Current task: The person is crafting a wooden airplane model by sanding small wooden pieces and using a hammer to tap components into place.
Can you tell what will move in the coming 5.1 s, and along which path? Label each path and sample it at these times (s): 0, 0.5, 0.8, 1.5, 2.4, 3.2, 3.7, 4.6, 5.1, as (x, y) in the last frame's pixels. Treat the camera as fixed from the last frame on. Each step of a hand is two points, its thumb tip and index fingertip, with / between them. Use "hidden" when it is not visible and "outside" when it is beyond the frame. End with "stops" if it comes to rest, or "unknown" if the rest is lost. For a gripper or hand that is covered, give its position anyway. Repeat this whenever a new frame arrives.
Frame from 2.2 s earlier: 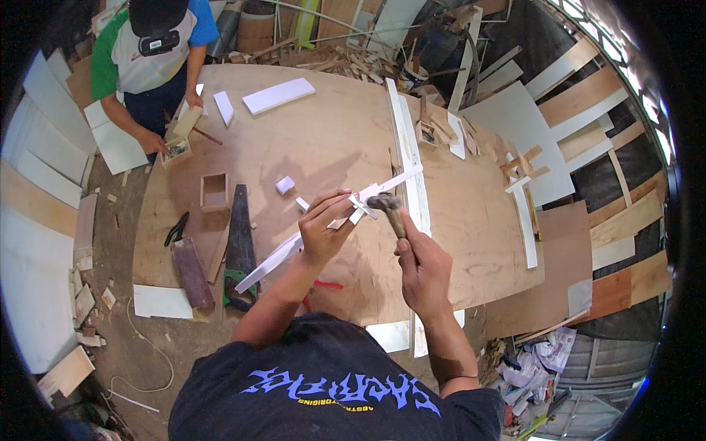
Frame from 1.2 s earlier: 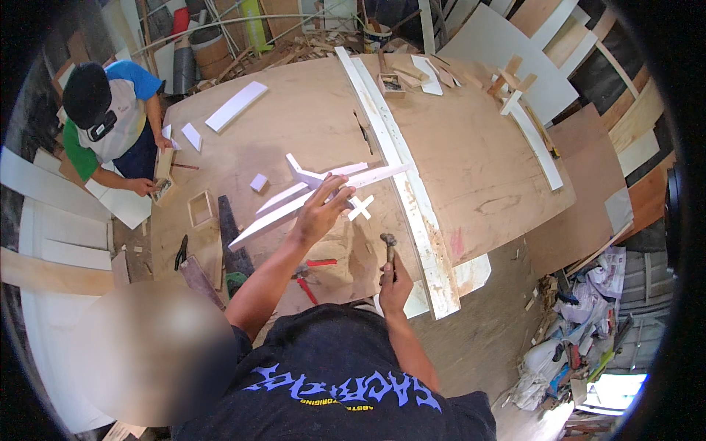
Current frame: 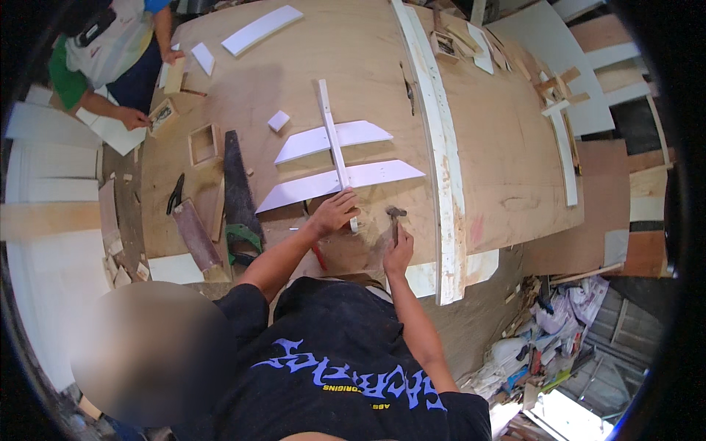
red-handled shears: (314, 245) (314, 245) (314, 245) (287, 242) (224, 260) (343, 285) (302, 285) (146, 308) (109, 296)
long thin wooden strip: (218, 209) (218, 209) (218, 209) (228, 205) (189, 227) (312, 243) (307, 235) stops
left hand: (351, 219)/(359, 211) (346, 202)/(356, 191) (284, 258)/(280, 242) (230, 225)/(223, 215) (187, 268)/(204, 260) (321, 279)/(323, 272) (282, 292)/(289, 287) (184, 320)/(199, 321) (140, 323)/(148, 320)
right hand: (392, 241)/(401, 222) (391, 244)/(400, 224) (351, 256)/(352, 238) (303, 252)/(305, 236) (267, 264)/(253, 240) (356, 293)/(343, 275) (323, 292)/(305, 277) (164, 293)/(163, 287) (126, 286)/(128, 281)

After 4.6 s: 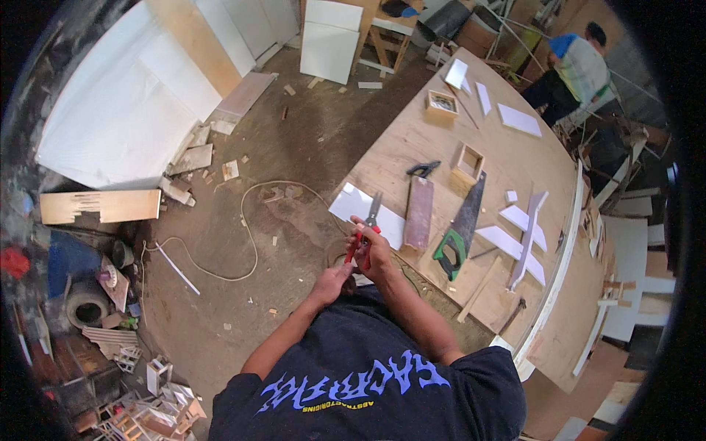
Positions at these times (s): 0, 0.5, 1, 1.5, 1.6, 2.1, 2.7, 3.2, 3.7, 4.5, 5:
red-handled shears: (365, 228) (276, 170) (278, 141) (265, 190) (268, 190) (276, 182) (237, 106) (209, 91) (194, 113) (218, 187) (278, 278)
small white-faced wood block: hidden hidden hidden (269, 190) (269, 190) (274, 193) (227, 116) (214, 97) (202, 86) (225, 139) (288, 213)
left hand: (351, 266)/(355, 277) (246, 217)/(256, 221) (218, 185)/(227, 193) (256, 210)/(254, 211) (261, 211)/(259, 209) (272, 201)/(271, 198) (227, 130)/(232, 127) (216, 112)/(221, 109) (198, 98)/(209, 92) (223, 158)/(233, 144) (282, 231)/(293, 216)
right hand: (360, 227)/(350, 219) (279, 173)/(278, 171) (285, 143)/(287, 143) (263, 198)/(269, 198) (266, 196)/(270, 200) (275, 188)/(277, 192) (227, 133)/(237, 126) (209, 114)/(221, 105) (206, 140)/(219, 120) (229, 205)/(246, 190) (281, 274)/(297, 269)

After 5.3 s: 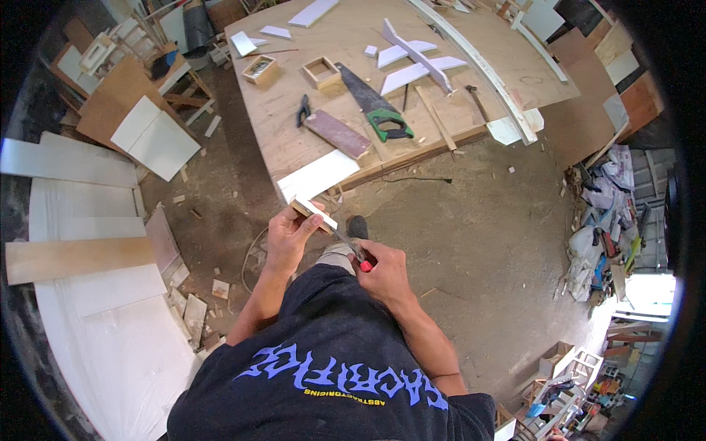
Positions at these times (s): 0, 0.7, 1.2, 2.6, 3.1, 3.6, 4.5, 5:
red-handled shears: (356, 251) (441, 182) (461, 132) (310, 307) (200, 322) (161, 256) (142, 149) (169, 95)
small white-faced wood block: (314, 214) (401, 138) (434, 139) (322, 321) (209, 341) (159, 274) (132, 165) (159, 100)
left hand: (318, 217)/(320, 206) (400, 134)/(401, 136) (434, 137)/(423, 133) (327, 320)/(331, 310) (214, 334)/(223, 331) (162, 273)/(177, 277) (135, 170)/(141, 169) (158, 108)/(163, 106)
right hand: (353, 257)/(357, 245) (438, 190)/(436, 174) (457, 136)/(454, 143) (322, 317)/(319, 313) (206, 333)/(205, 329) (162, 269)/(165, 266) (137, 159)/(140, 156) (162, 103)/(166, 100)

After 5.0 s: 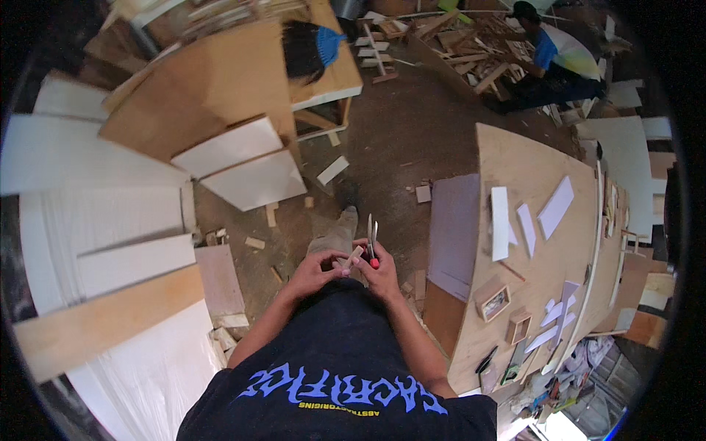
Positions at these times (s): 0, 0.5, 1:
red-handled shears: (372, 248) (443, 145) (436, 42)
small white-faced wood block: (353, 258) (421, 151) (426, 47)
left hand: (347, 272)/(348, 254) (419, 165)/(416, 157) (427, 54)/(419, 53)
right hand: (354, 260)/(358, 245) (427, 147)/(430, 138) (430, 44)/(428, 38)

